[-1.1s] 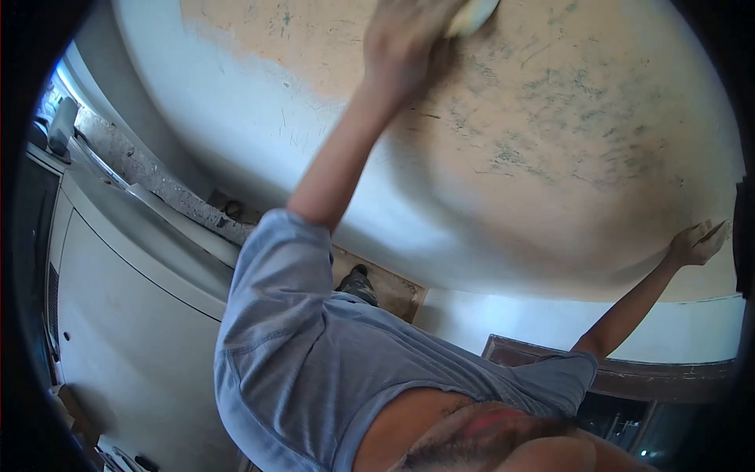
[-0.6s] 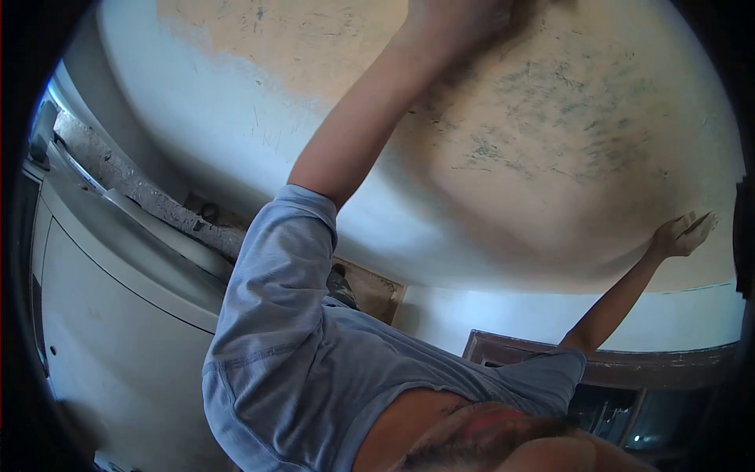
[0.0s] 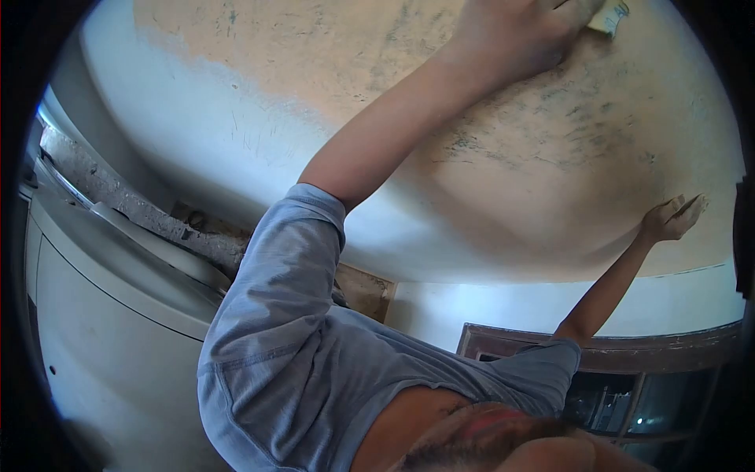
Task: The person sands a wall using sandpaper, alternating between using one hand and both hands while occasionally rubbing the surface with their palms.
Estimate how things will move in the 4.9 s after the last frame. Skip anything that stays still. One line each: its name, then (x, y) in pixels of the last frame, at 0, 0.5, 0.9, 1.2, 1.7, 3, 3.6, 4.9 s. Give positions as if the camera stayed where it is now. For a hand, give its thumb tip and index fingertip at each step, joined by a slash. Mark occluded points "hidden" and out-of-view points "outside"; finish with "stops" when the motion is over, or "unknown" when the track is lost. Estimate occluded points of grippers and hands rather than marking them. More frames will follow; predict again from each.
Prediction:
folded piece of sandpaper: (605, 18) (598, 51) (467, 187) (645, 130) (538, 234) (493, 183) (529, 205) (594, 205)
left hand: (562, 30)/(590, 1) (568, 57)/(593, 29) (463, 189)/(481, 171) (612, 134)/(640, 117) (516, 236)/(529, 232) (402, 23)/outside (402, 22)/outside outside

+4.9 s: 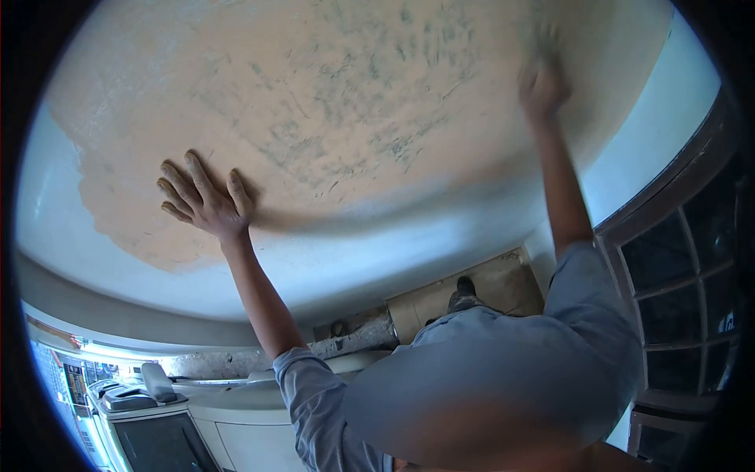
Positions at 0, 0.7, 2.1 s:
folded piece of sandpaper: (537, 59) hidden (299, 180)
left hand: (232, 171)/(187, 153) (232, 171)/(194, 150) (195, 194)/(170, 172)
right hand: (529, 58)/(533, 39) outside (291, 186)/(275, 174)

